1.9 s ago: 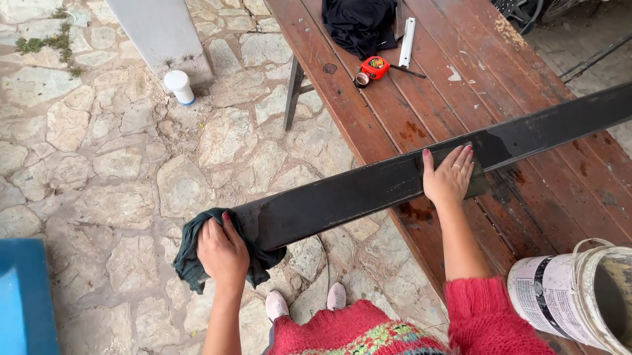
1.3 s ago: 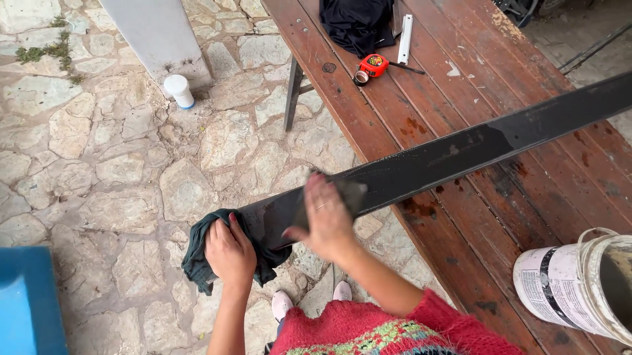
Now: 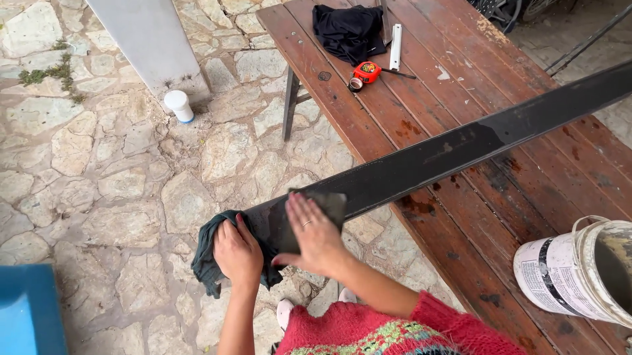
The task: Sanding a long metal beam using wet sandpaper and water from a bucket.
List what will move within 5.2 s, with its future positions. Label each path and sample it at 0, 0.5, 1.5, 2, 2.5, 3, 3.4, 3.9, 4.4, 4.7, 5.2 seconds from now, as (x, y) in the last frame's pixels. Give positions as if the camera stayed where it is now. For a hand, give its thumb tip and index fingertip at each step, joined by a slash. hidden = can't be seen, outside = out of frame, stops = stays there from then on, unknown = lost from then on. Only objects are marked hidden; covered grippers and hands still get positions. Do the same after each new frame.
dark wet sandpaper sheet: (314, 219) (316, 218) (411, 186) (396, 175) (373, 190) (396, 184) (360, 200) (369, 194) (383, 189) (441, 167) (413, 196)
right hand: (283, 253)/(301, 196) (284, 257)/(300, 201) (364, 196)/(391, 166) (350, 187)/(377, 153) (330, 203)/(356, 166) (351, 192)/(380, 160) (324, 213)/(346, 174) (334, 207)/(355, 168) (350, 206)/(368, 166) (397, 171)/(428, 146) (382, 214)/(399, 169)

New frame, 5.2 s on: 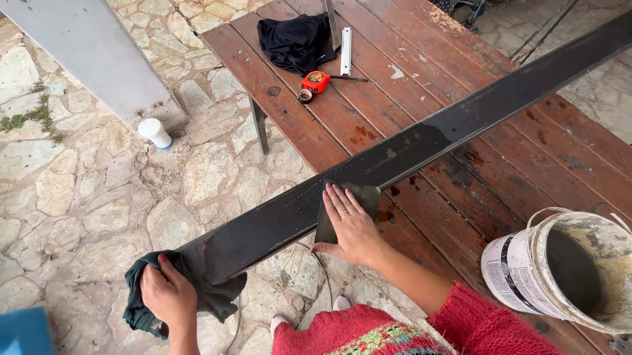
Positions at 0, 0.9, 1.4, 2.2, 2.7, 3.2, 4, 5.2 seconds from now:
dark wet sandpaper sheet: (348, 211) (388, 180) (381, 188) (378, 184) (383, 179) (385, 181) (391, 175) (359, 194)
right hand: (315, 235)/(332, 184) (348, 203)/(372, 160) (342, 204)/(368, 167) (341, 200)/(370, 162) (344, 196)/(374, 159) (343, 203)/(369, 164) (353, 197)/(375, 158) (330, 216)/(345, 169)

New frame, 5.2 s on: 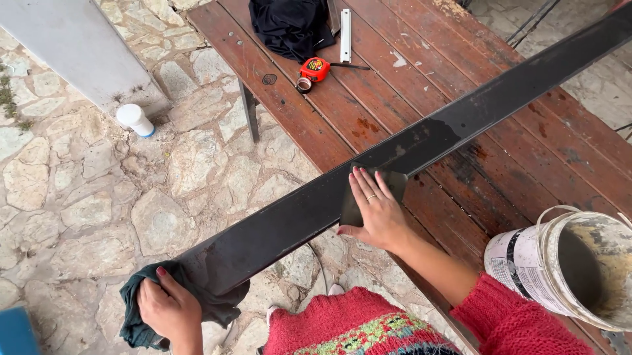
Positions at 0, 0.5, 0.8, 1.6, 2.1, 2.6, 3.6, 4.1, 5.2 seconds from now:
dark wet sandpaper sheet: (372, 195) (402, 171) (365, 201) (321, 238) (316, 234) (348, 207) (404, 177) (362, 207) (399, 186)
right hand: (342, 219)/(357, 167) (349, 182)/(380, 145) (329, 228)/(349, 179) (289, 264)/(307, 205) (288, 269)/(301, 206) (310, 233)/(333, 185) (349, 181)/(382, 149) (325, 229)/(351, 180) (345, 199)/(376, 162)

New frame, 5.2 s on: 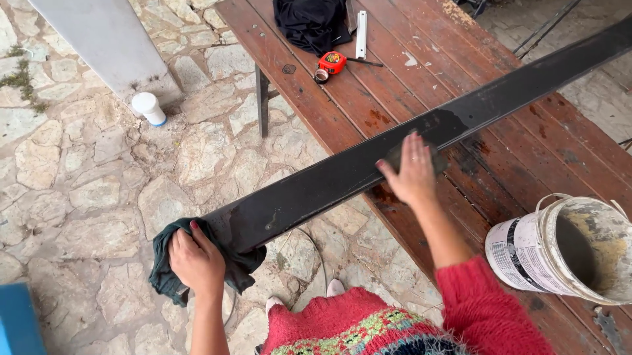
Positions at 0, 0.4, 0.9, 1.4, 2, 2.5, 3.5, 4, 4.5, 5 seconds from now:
dark wet sandpaper sheet: (414, 162) (369, 170) (387, 159) (407, 163) (400, 176) (400, 175) (388, 163) (370, 178) (363, 194) (376, 178)
right hand: (363, 171)/(394, 140) (322, 195)/(346, 152) (339, 170)/(367, 136) (366, 177)/(391, 141) (374, 187)/(388, 150) (369, 181)/(391, 147) (346, 171)/(375, 139) (335, 193)/(365, 153) (331, 216)/(356, 167) (340, 196)/(363, 157)

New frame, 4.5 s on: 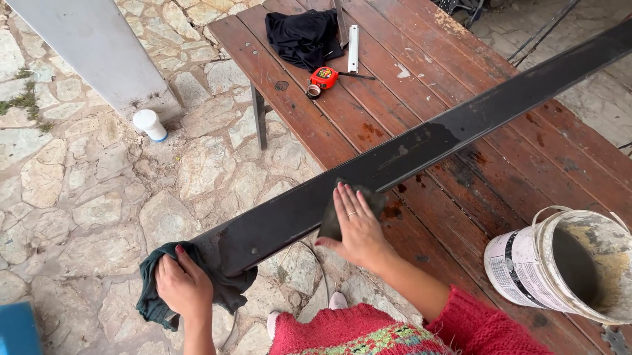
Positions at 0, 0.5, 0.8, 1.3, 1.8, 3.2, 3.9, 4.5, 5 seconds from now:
dark wet sandpaper sheet: (352, 212) (365, 195) (347, 201) (331, 204) (354, 183) (415, 174) (337, 201) (418, 173) (389, 176)
right hand: (320, 234)/(343, 184) (328, 214)/(352, 173) (317, 215)/(343, 171) (299, 222)/(322, 176) (312, 200)/(335, 162) (369, 178)/(399, 150) (303, 221)/(321, 178) (370, 176)/(403, 150) (341, 178)/(377, 151)

